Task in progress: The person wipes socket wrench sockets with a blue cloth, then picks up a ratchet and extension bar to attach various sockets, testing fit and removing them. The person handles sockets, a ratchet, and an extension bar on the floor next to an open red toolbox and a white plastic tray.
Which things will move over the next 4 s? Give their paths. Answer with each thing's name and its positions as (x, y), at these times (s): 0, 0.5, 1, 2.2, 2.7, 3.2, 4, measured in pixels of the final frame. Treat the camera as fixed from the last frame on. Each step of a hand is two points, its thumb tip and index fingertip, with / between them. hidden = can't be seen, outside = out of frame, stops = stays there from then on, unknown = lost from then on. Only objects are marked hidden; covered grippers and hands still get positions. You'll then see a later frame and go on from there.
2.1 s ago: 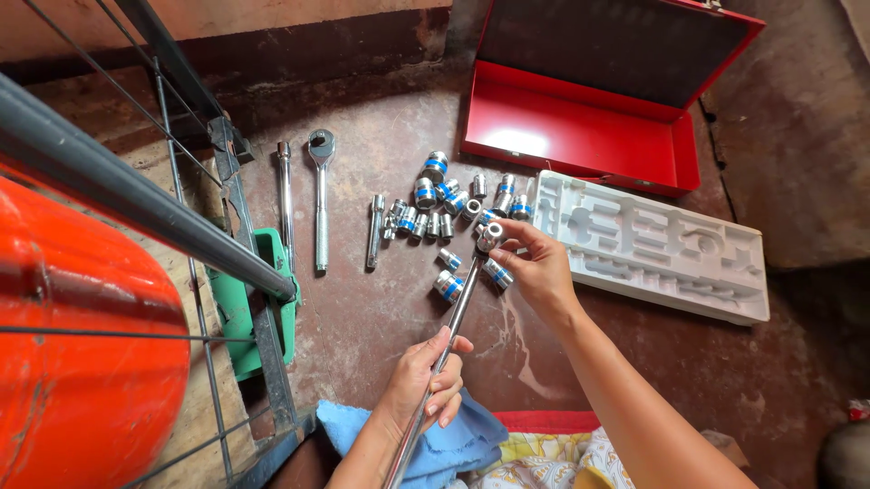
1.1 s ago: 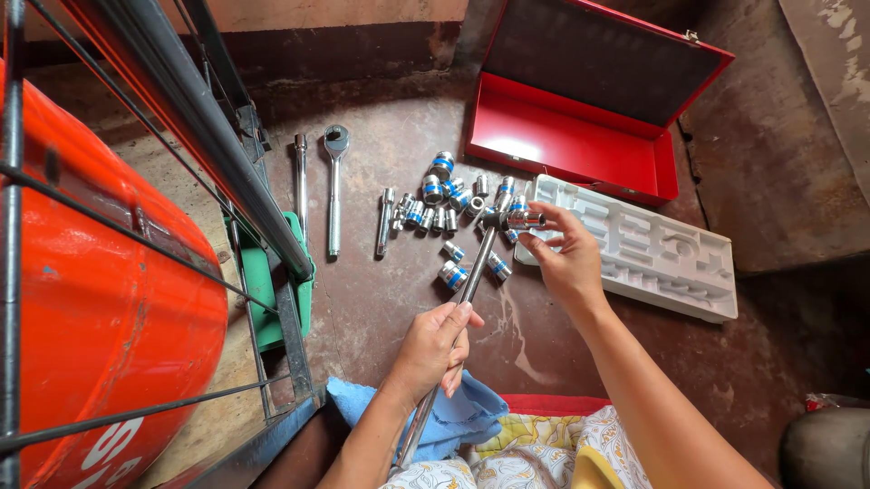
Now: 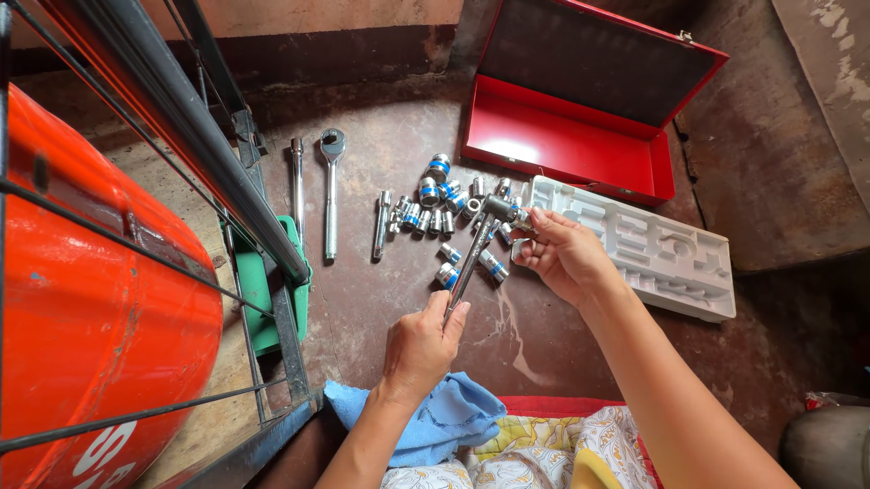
chrome sliding T-handle bar: (449, 302) (447, 294) (440, 291) (436, 295) (441, 298) (428, 285) (399, 307)
small chrome socket: (525, 217) (523, 208) (523, 206) (520, 211) (526, 215) (531, 214) (471, 231)
left hand: (464, 306)/(451, 314) (457, 298)/(450, 292) (450, 293)/(449, 291) (448, 296)/(444, 293) (454, 300)/(452, 298) (441, 292)/(440, 310) (409, 292)/(406, 306)
right hand: (536, 212)/(526, 216) (528, 214)/(526, 196) (533, 208)/(520, 201) (516, 211)/(514, 220) (535, 216)/(527, 213) (527, 227)/(529, 207) (472, 237)/(476, 225)

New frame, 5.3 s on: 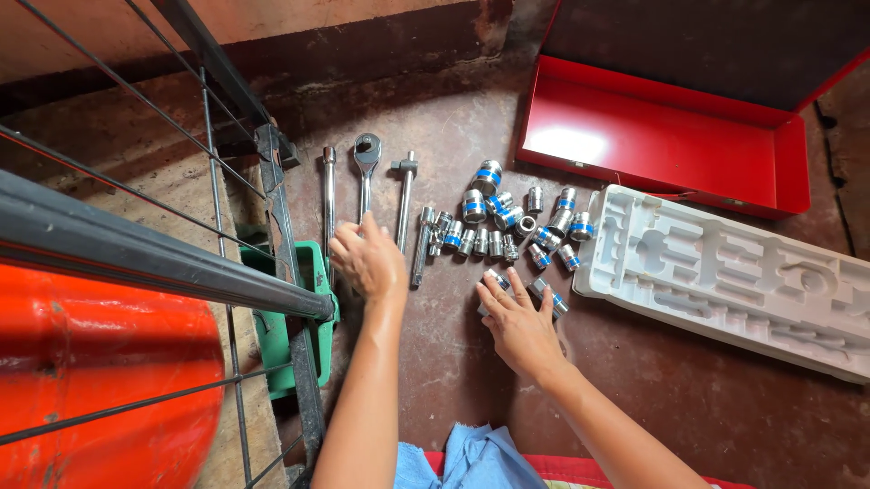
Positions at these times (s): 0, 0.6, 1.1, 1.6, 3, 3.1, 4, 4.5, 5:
chrome ratchet wrench: (366, 201) (417, 208) (570, 283) (601, 309) (602, 387) (596, 395) (586, 295) (567, 303) (566, 309)
blue cloth: (469, 462) (469, 462) (469, 462) (508, 370) (525, 259) (547, 261) (444, 400) stops
left hand: (384, 234)/(375, 228) (419, 222)/(432, 240) (523, 326)/(528, 326) (486, 350)/(497, 334) (535, 230)/(527, 201) (562, 252)/(554, 224) (588, 343)/(586, 363) (547, 332)/(544, 357) (550, 351)/(531, 371)
right hand: (488, 321)/(480, 286) (523, 286)/(512, 278) (561, 274)/(554, 263) (596, 299)/(582, 294) (587, 328)/(574, 345) (576, 332)/(563, 353) (593, 274)/(561, 274) (621, 251)/(625, 207) (610, 224)/(625, 211)

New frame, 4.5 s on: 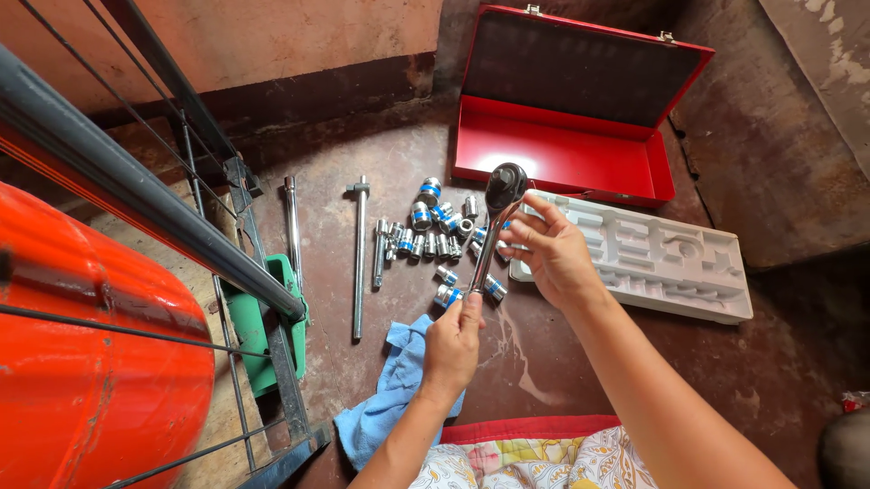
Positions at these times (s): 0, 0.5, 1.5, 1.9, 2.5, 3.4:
chrome ratchet wrench: (483, 265) (482, 269) (412, 291) (410, 291) (414, 291) (426, 293)
left hand: (475, 297)/(479, 323) (480, 312)/(470, 335) (405, 277)/(423, 277) (404, 285)/(421, 292) (414, 287)/(426, 293) (431, 289)/(431, 292)
right hand: (517, 222)/(518, 192) (510, 206)/(520, 197) (511, 257)/(505, 253) (481, 247)/(487, 237) (461, 232)/(466, 217) (452, 249)/(448, 231)

